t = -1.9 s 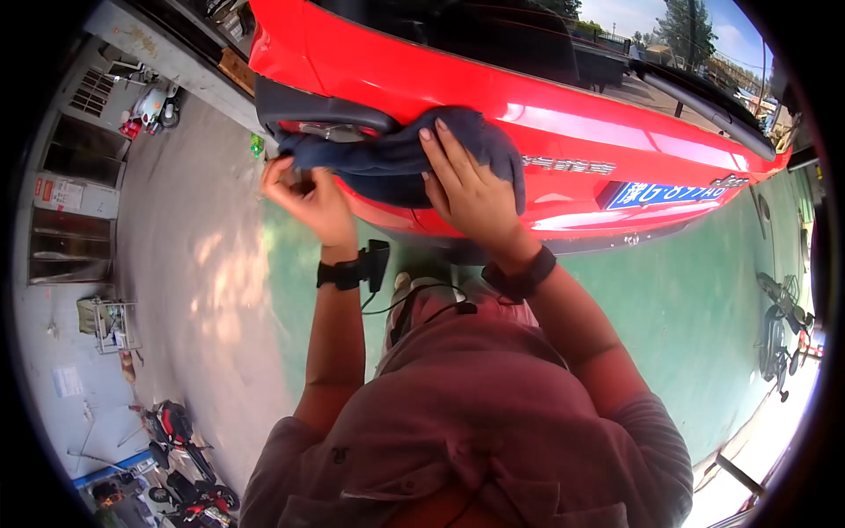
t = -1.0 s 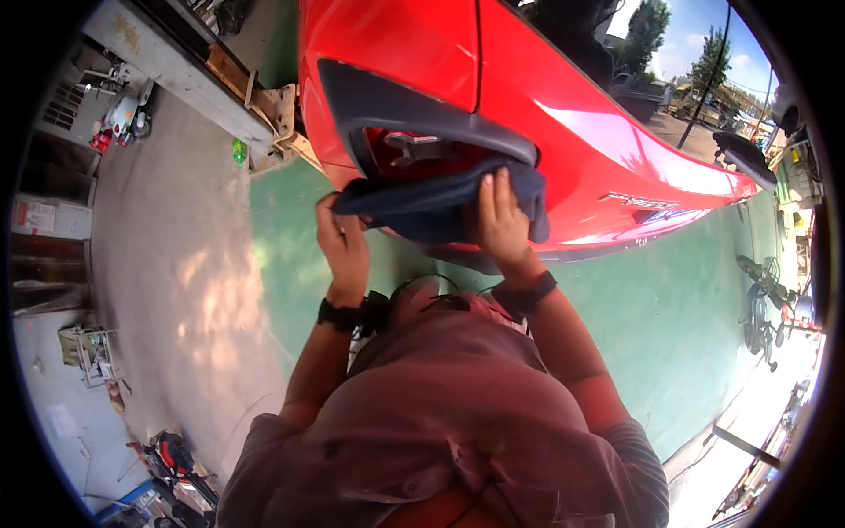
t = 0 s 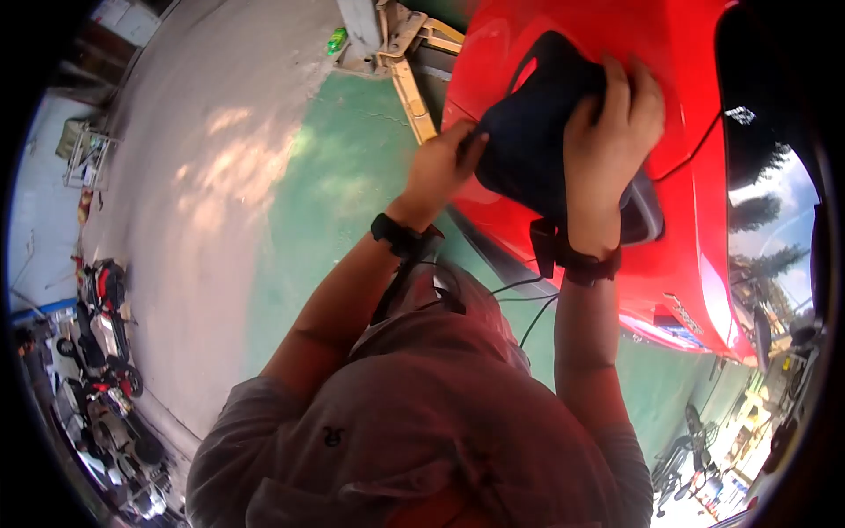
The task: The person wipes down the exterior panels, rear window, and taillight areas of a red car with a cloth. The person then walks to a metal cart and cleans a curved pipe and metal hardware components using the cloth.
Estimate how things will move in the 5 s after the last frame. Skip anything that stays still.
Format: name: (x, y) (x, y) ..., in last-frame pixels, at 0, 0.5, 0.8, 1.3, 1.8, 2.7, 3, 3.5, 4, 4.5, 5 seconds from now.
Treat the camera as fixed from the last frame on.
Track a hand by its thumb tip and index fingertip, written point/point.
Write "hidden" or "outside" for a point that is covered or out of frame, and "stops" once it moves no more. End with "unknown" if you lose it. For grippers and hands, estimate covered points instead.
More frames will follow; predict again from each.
dark blue cloth: (539, 132) (264, 154) (197, 171) (153, 120) (121, 90) (68, 107) (75, 124) (71, 140) (65, 157) (60, 159) (60, 149)
left hand: (480, 142)/(474, 134) (205, 184)/(203, 186) (146, 184)/(143, 187) (126, 150)/(129, 153) (108, 115)/(107, 118) (63, 131)/(58, 135) (68, 135)/(68, 136) (65, 150)/(65, 152) (64, 157)/(64, 157) (57, 154)/(56, 155) (54, 155)/(54, 151)
right hand: (609, 94)/(603, 55) (326, 112)/(318, 92) (239, 119)/(227, 102) (170, 84)/(172, 75) (131, 66)/(131, 61) (73, 93)/(70, 92) (82, 110)/(82, 108) (76, 129)/(76, 124) (75, 143)/(75, 145) (63, 160)/(64, 161) (66, 146)/(68, 146)

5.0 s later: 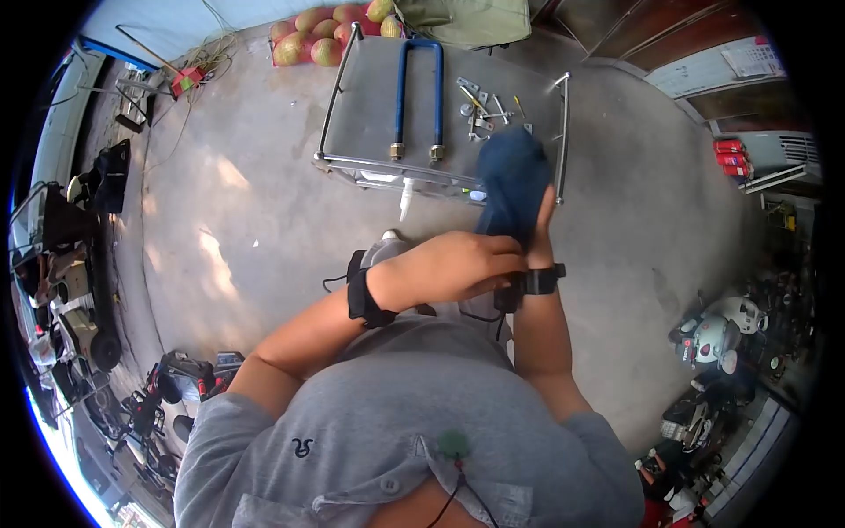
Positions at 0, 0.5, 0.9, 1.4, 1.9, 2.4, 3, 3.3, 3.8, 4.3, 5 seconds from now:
dark blue cloth: (512, 178) (542, 90) (516, 116) (480, 115) (400, 107) (420, 37) (405, 5) (409, 30) outside (414, 18) (361, 58)
blue U-shaped pipe: (419, 95) (419, 95) (419, 92) (420, 93) (427, 59) (388, 94) (366, 63) (385, 61) (406, 68) (415, 58) (342, 88)
left hand: (499, 280)/(523, 266) (419, 131)/(410, 122) (404, 136)/(389, 131) (406, 139)/(393, 136) (382, 113)/(379, 108) (361, 138)/(357, 127) (383, 86)/(378, 66) (396, 75)/(390, 57) (411, 58)/(414, 50) (407, 52)/(407, 46) (345, 79)/(334, 78)
right hand: (517, 192)/(512, 175) (590, 97)/(557, 66) (538, 103)/(522, 96) (504, 101)/(484, 95) (409, 72)/(404, 80) (424, 20)/(416, 23) (368, 30)/(374, 24) (382, 55)/(387, 41) (398, 21)/outside outside (371, 34)/(369, 44)

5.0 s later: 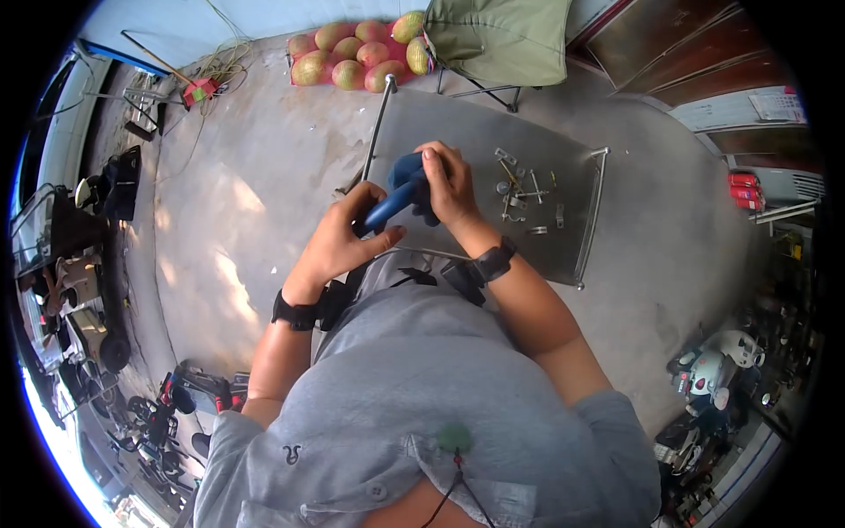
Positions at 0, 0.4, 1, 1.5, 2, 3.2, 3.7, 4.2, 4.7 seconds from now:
dark blue cloth: (412, 178) (328, 182) (382, 187) (471, 175) (412, 110) (415, 156) (485, 190) (451, 175) (430, 188)
blue U-shaped pipe: (389, 207) (350, 207) (361, 212) (350, 205) (299, 219) (310, 159) (430, 143) (420, 151) (404, 160)
left hand: (399, 221)/(384, 212) (364, 209)/(346, 210) (359, 219)/(340, 222) (324, 220)/(319, 243) (230, 304)/(215, 287) (255, 202)/(250, 232) (422, 202)/(395, 201) (423, 224)/(410, 221) (407, 236)/(400, 229)
right hand: (425, 150)/(421, 156) (348, 180)/(346, 172) (405, 154)/(401, 160) (489, 150)/(494, 152) (407, 101)/(410, 82) (426, 168)/(415, 159) (476, 130)/(460, 149) (434, 137)/(439, 132) (423, 153)/(434, 141)

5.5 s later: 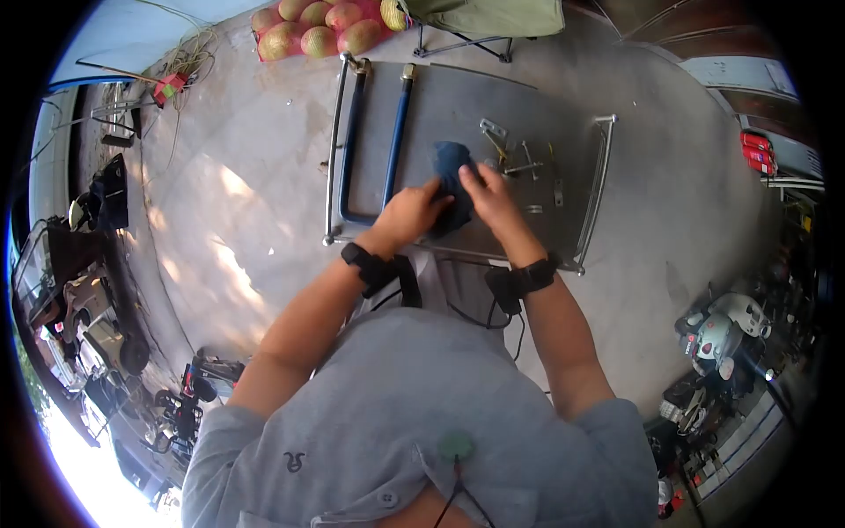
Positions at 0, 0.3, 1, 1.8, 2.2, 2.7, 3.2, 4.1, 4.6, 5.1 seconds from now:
dark blue cloth: (452, 185) (395, 208) (334, 199) (347, 235) (500, 253) (431, 252) (545, 272) (464, 300) (635, 323) (648, 286)
left hand: (452, 199)/(438, 190) (365, 207)/(356, 199) (313, 240)/(317, 221) (319, 272)/(326, 255) (464, 266)/(471, 262) (403, 245)/(406, 235) (514, 273)/(512, 257) (435, 309)/(427, 274) (639, 283)/(622, 253) (541, 200)/(524, 186)
right hand: (460, 170)/(458, 170) (431, 191)/(441, 188) (342, 184)/(350, 164) (367, 249)/(365, 228) (514, 263)/(526, 250) (460, 259)/(463, 240) (597, 241)/(609, 221) (504, 274)/(463, 256) (691, 349)/(687, 297) (673, 278)/(685, 261)

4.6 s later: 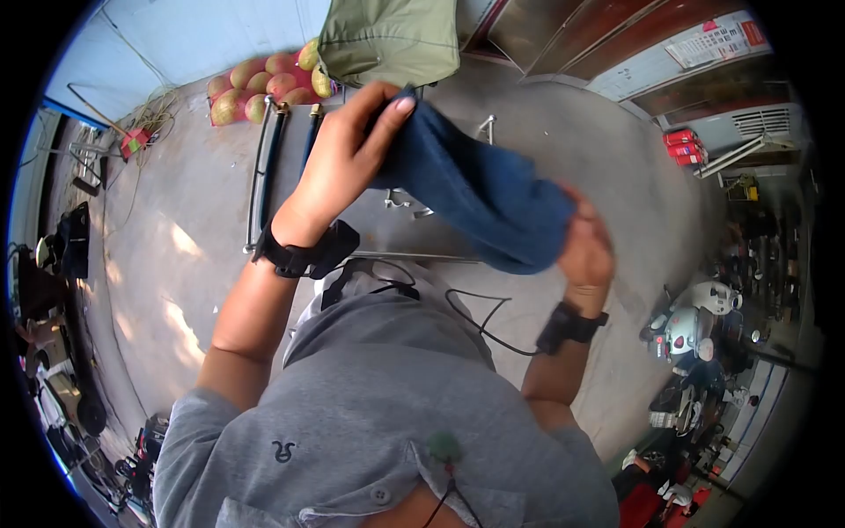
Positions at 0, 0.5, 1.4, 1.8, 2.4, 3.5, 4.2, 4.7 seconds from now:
dark blue cloth: (475, 185) (547, 232) (459, 192) (409, 208) (394, 219) (407, 243) (478, 223) (497, 248)
curved metal clamp: (422, 213) (422, 213) (465, 179) (398, 175) (372, 189) hidden (294, 207) (326, 206)
left hand: (410, 102)/(405, 104) (425, 189)/(410, 182) (445, 200)/(436, 187) (379, 196)/(372, 175) (359, 203)/(366, 183) (389, 205)/(391, 197) (283, 192)/(285, 191) (322, 193)/(321, 194)
right hand: (581, 218)/(553, 178) (569, 214)/(578, 198) (444, 188)/(437, 180) (376, 194)/(377, 187) (362, 210)/(366, 206) (387, 240)/(388, 237) (473, 213)/(473, 197) (472, 249)/(473, 239)

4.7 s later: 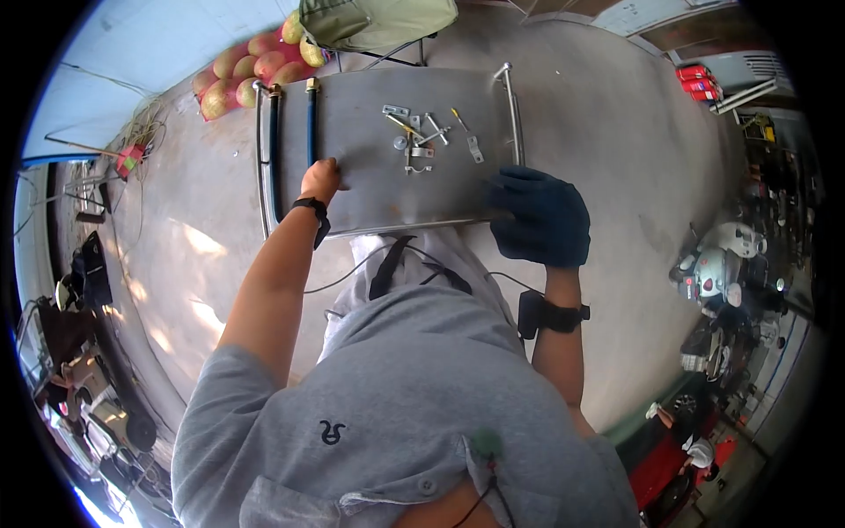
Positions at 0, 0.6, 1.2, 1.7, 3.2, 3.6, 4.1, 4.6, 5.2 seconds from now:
dark blue cloth: (539, 218) (578, 214) (543, 196) (484, 169) (442, 193) (457, 194) (544, 183) (593, 213) (561, 182)
flat metal bracket: (474, 149) (478, 151) (466, 172) hidden (413, 160) (424, 163) hidden hidden hidden
left hand: (335, 170)/(334, 171) (464, 157)/(464, 144) (470, 162)/(458, 158) (453, 168)/(437, 155) (416, 157)/(410, 158) (427, 159)/(420, 161) (362, 180)/(361, 177) (390, 170)/(385, 157) (428, 156)/(421, 154)
right hand: (512, 220)/(511, 209) (556, 217)/(556, 205) (527, 205)/(525, 193) (454, 178)/(465, 160) (410, 194)/(409, 179) (426, 188)/(423, 184) (540, 182)/(534, 167) (581, 218)/(569, 197) (539, 189)/(534, 179)

